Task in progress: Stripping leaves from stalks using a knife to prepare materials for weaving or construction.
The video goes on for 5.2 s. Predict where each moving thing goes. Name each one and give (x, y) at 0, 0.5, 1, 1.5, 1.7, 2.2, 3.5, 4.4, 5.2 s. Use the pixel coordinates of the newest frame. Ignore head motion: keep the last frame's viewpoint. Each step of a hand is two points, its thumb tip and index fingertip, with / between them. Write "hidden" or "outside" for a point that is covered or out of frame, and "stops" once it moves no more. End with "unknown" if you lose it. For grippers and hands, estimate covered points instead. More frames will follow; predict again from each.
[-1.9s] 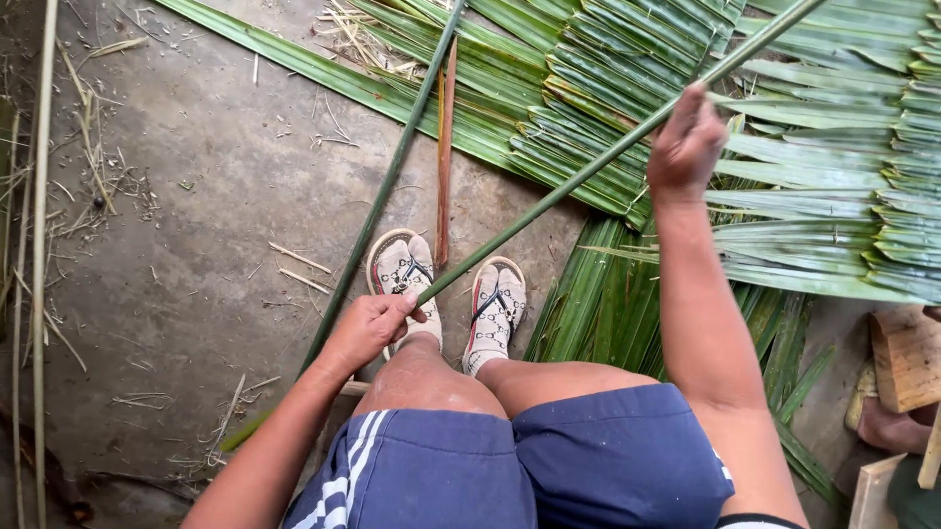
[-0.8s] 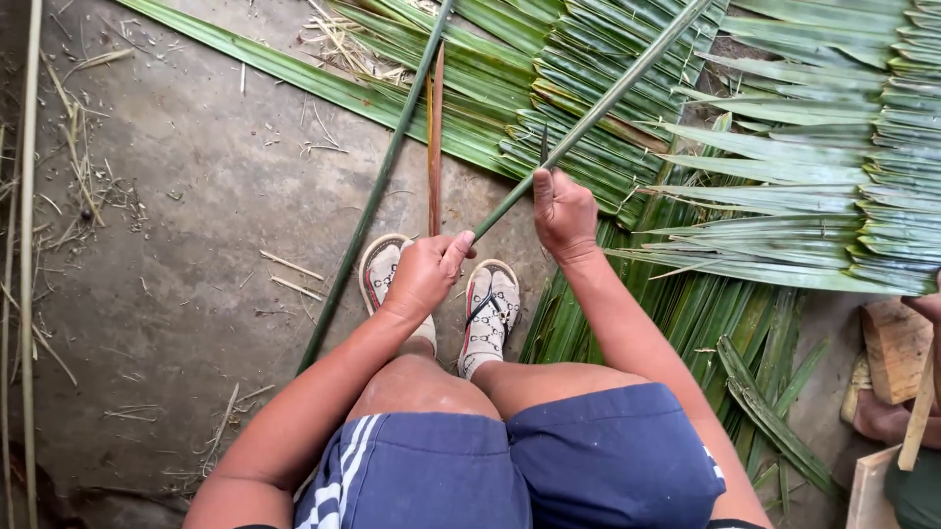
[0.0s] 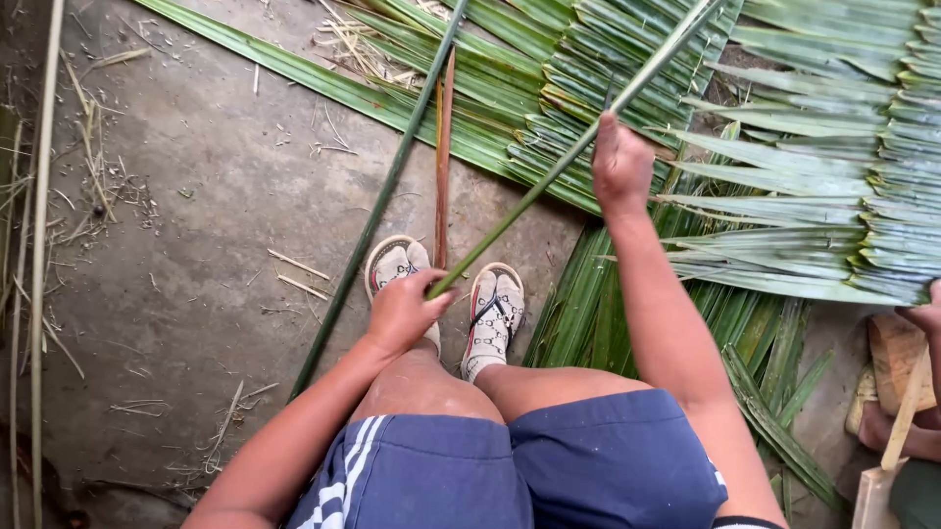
knife with wooden handle: (607, 106) (587, 133) (548, 157) (543, 215) (526, 181) (567, 136) (540, 269) (548, 302) (504, 295)
long green stalk with pale inside: (576, 150) (576, 149) (578, 134) (583, 133) (583, 118) (576, 136) (584, 141) (581, 152) (585, 170)
left hand: (452, 295)/(448, 274) (460, 289)/(450, 282) (478, 273)/(467, 265) (497, 267)/(490, 254) (507, 255)/(498, 239) (462, 279)/(465, 273) (485, 286)/(465, 293) (470, 285)/(497, 253) (550, 247)/(538, 214)
right hand: (598, 115)/(593, 161) (592, 121)/(567, 180) (536, 162)/(552, 196) (542, 170)/(528, 223) (509, 194)/(527, 220) (569, 135)/(552, 184) (518, 212)/(516, 264) (511, 249)/(523, 296) (493, 286)/(515, 325)

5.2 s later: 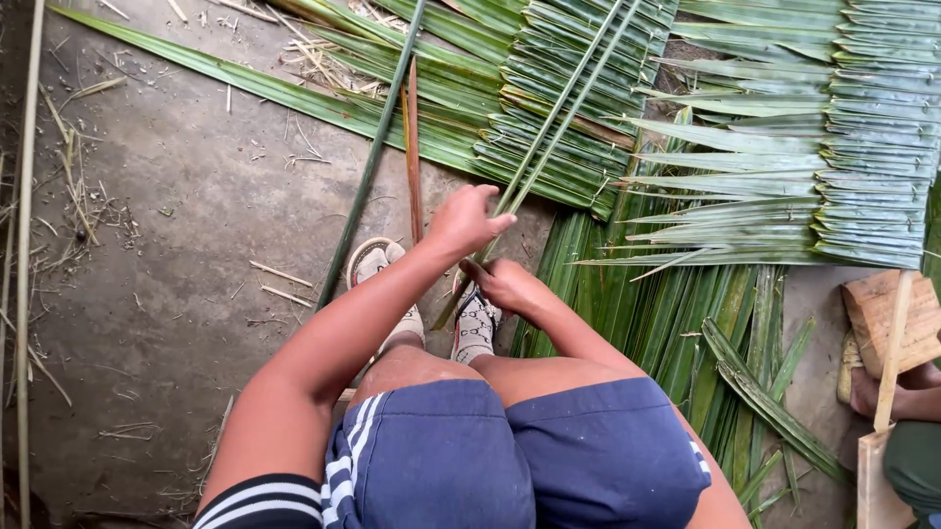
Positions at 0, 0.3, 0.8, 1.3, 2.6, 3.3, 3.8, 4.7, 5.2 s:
knife with wooden handle: (473, 270) (483, 268) (528, 235) (500, 194) (487, 224) (475, 233) (491, 216) (485, 230) (484, 231)
long green stalk with pale inside: (537, 144) (543, 145) (516, 147) (512, 154) (491, 156) (473, 169) (498, 114) (522, 41) outside
long split half of green stalk: (551, 151) (563, 137) (527, 148) (541, 106) (536, 128) (590, 15) stops
left hand: (513, 221)/(500, 192) (507, 209)/(517, 193) (494, 175)/(510, 183) (511, 143)/(527, 152) (494, 121)/(503, 137) (456, 198)/(467, 197) (434, 260)/(441, 241) (435, 228)/(446, 228) (448, 192)/(453, 197)
right hand: (462, 262)/(487, 298) (477, 260)/(480, 292) (536, 209)/(515, 230) (504, 189)/(514, 216) (496, 229)/(514, 251) (478, 235)/(466, 239) (479, 185)/(472, 188) (467, 199)/(459, 179) (465, 206)/(441, 174)

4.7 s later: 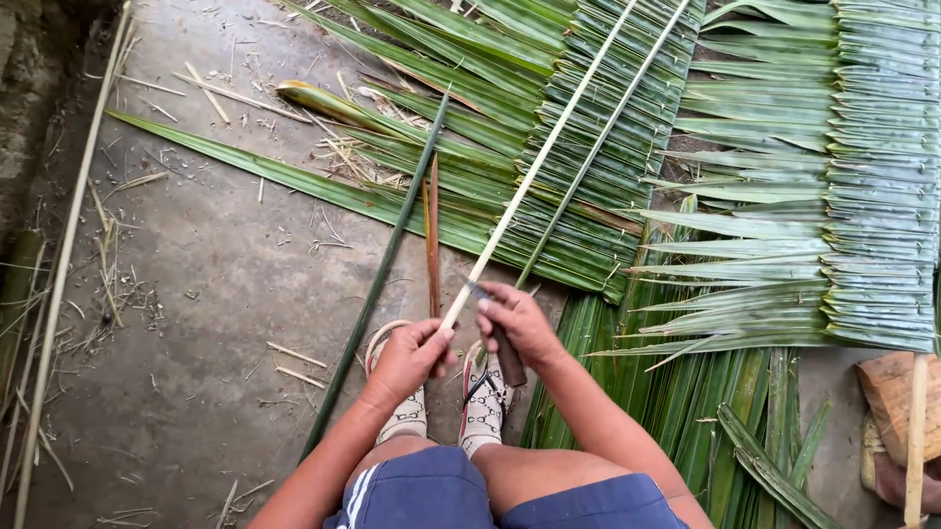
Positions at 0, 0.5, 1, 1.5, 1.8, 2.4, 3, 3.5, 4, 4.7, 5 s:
knife with wooden handle: (500, 335) (502, 354) (523, 303) (569, 235) (499, 333) (565, 255) (580, 210) (501, 280) (525, 282) (508, 337) (538, 293)
long green stalk with pale inside: (537, 165) (595, 149) (559, 156) (544, 189) (541, 157) (577, 210) (531, 214) (613, 77) (606, 79) (588, 93) (606, 123)
left hand: (451, 332)/(461, 331) (468, 318)/(473, 319) (451, 318)/(458, 329) (399, 383)/(406, 394) (399, 375)/(405, 390) (348, 473)/(358, 484) outside (442, 314)/(431, 296) (451, 277)/(453, 265) (436, 336)/(445, 349) (419, 369)/(438, 385)
right hand: (482, 305)/(475, 284) (484, 329)/(461, 297) (499, 269)/(494, 262) (551, 203)/(550, 198) (471, 308)/(459, 294) (550, 215)/(553, 211) (564, 171)/(574, 160) (480, 238)/(483, 212) (502, 234)/(511, 215) (467, 304)/(460, 279) (504, 249)/(506, 236)

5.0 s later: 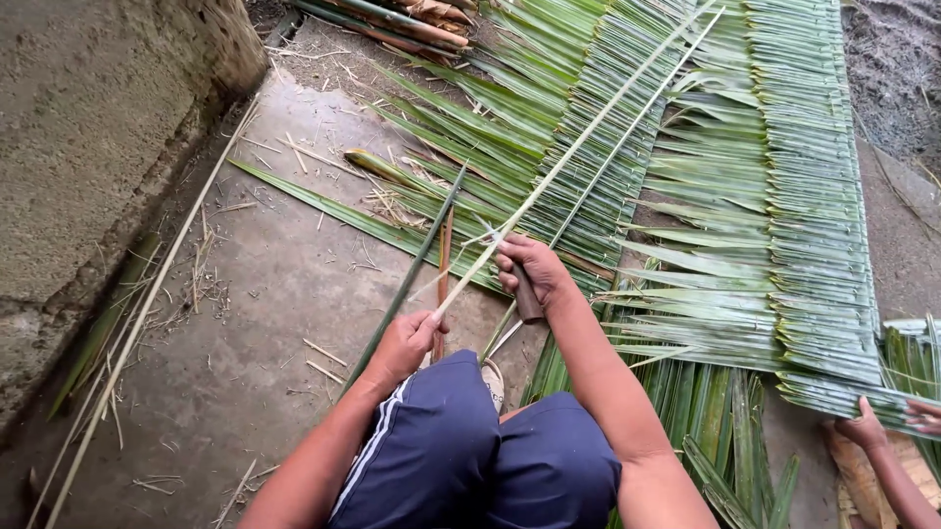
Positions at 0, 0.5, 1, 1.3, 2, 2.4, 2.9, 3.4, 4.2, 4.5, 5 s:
knife with wooden handle: (519, 279) (547, 235) (570, 213) (508, 285) (557, 221) (573, 200) (586, 197) (498, 266) (577, 191) (653, 125) (518, 281)
long green stalk with pale inside: (559, 168) (537, 186) (541, 185) (545, 162) (531, 199) (504, 229) (490, 263) (514, 189) (489, 259) (369, 405) hidden
bunch of curled pale shavings: hidden hidden hidden hidden (539, 188) (557, 170) (561, 172) (474, 232) (562, 172) (633, 127) (463, 233)
left hand: (435, 319)/(446, 334) (379, 357)/(386, 378) (368, 356)/(387, 358) (433, 297)/(442, 306) (369, 370)/(381, 386) (306, 442)/(313, 462) (287, 496)/(298, 512) (411, 310)/(420, 319) (368, 394)/(366, 413) (332, 442)/(337, 443) (447, 291)/(409, 247)
right hand: (497, 247)/(499, 239) (537, 199)/(548, 197) (565, 169)/(570, 163) (483, 249)/(484, 240) (550, 182)/(540, 172) (563, 163)/(550, 154) (575, 160)/(563, 151) (480, 234)/(480, 227) (574, 153)/(561, 143) (645, 96)/(636, 84) (480, 244)/(470, 238)

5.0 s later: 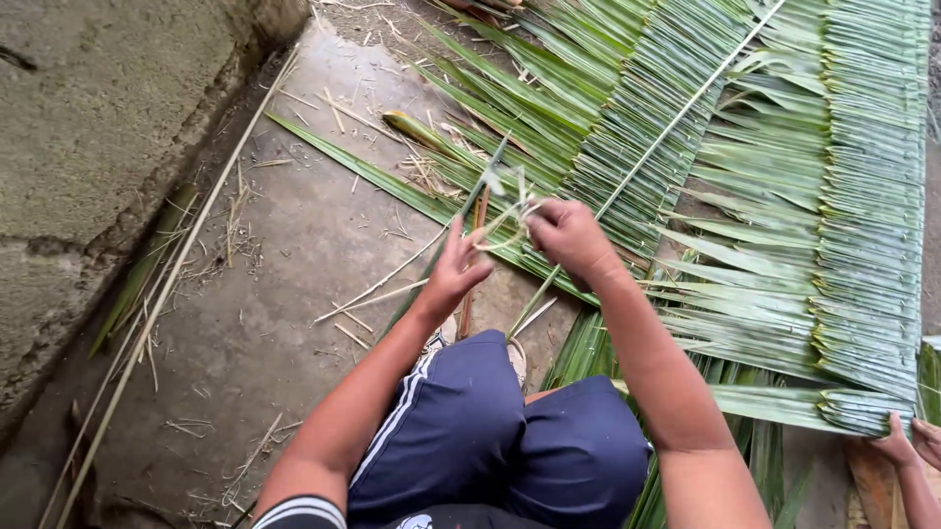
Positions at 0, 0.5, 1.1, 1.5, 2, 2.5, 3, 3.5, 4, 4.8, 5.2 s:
knife with wooden handle: (566, 264) (574, 302) (581, 334) (576, 337) (573, 336) (567, 338) (568, 344) (568, 346) (566, 345) (555, 345) (551, 346)
long green stalk with pale inside: hidden hidden hidden hidden hidden hidden (362, 285) (255, 228) stops
reddish-brown stalk husk: (475, 250) (475, 250) (475, 250) (475, 250) (510, 274) (350, 86) stops
bunch of curled pale shavings: (506, 209) (461, 272) (218, 156) (235, 163) stops
short flat pale strip: (382, 297) (382, 297) (382, 297) (382, 297) (382, 297) (382, 297) (382, 297) (382, 297) (382, 297) (382, 297) (458, 224)
left hand: (493, 270)/(452, 219) (462, 266)/(457, 278) (360, 263)/(348, 248) (474, 294)/(444, 277) (490, 315)/(484, 308) (394, 284)/(387, 264) (309, 246)/(304, 245) (417, 272)/(416, 257) (408, 231)/(407, 231) (435, 235)/(424, 211) (432, 249)/(435, 241)
right hand: (529, 223)/(519, 215) (521, 289)/(516, 253) (570, 343)/(571, 322) (566, 343)/(569, 331) (563, 338)/(565, 334) (557, 339)/(559, 333) (561, 349)/(564, 344) (557, 349)/(560, 342) (558, 349)/(559, 343) (546, 347)/(547, 341) (543, 349)/(544, 344)

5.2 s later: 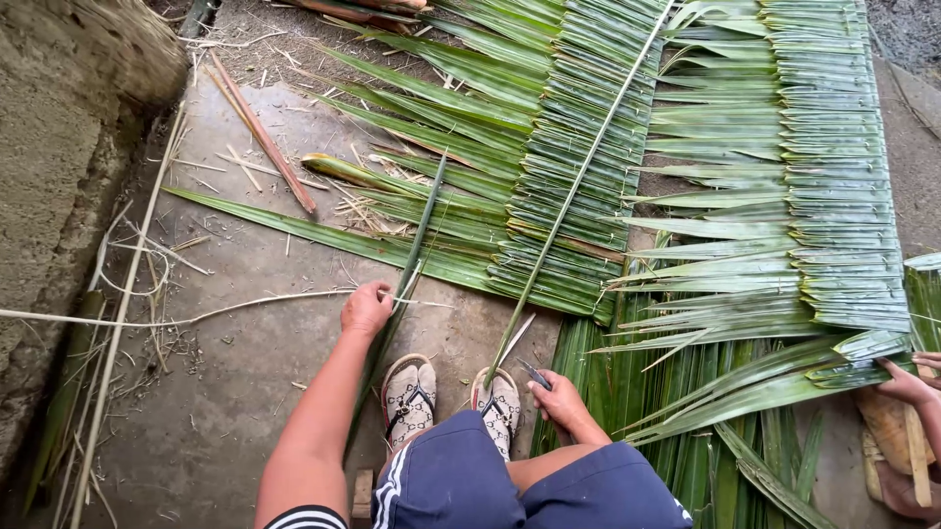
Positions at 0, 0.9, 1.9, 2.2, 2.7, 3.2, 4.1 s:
knife with wooden handle: (538, 378) (517, 376) (545, 373) (515, 393) (537, 374) (542, 330) (558, 319)
long split half of green stalk: (573, 188) (573, 188) (600, 154) (607, 152) (592, 229) (536, 291) hidden
short flat pale strip: (401, 291) (275, 252) stops
left hand: (390, 299)/(392, 289) (457, 350)/(460, 340) (466, 329)/(480, 330) (472, 342)/(478, 346) (443, 420)/(450, 434) (346, 523)/outside unknown
right hand: (531, 384)/(532, 375) (502, 352)/(506, 355) (533, 330)/(513, 322) (492, 358)/(478, 347) (518, 325)/(519, 334) (522, 289)/(510, 290) (545, 273)/(528, 265)

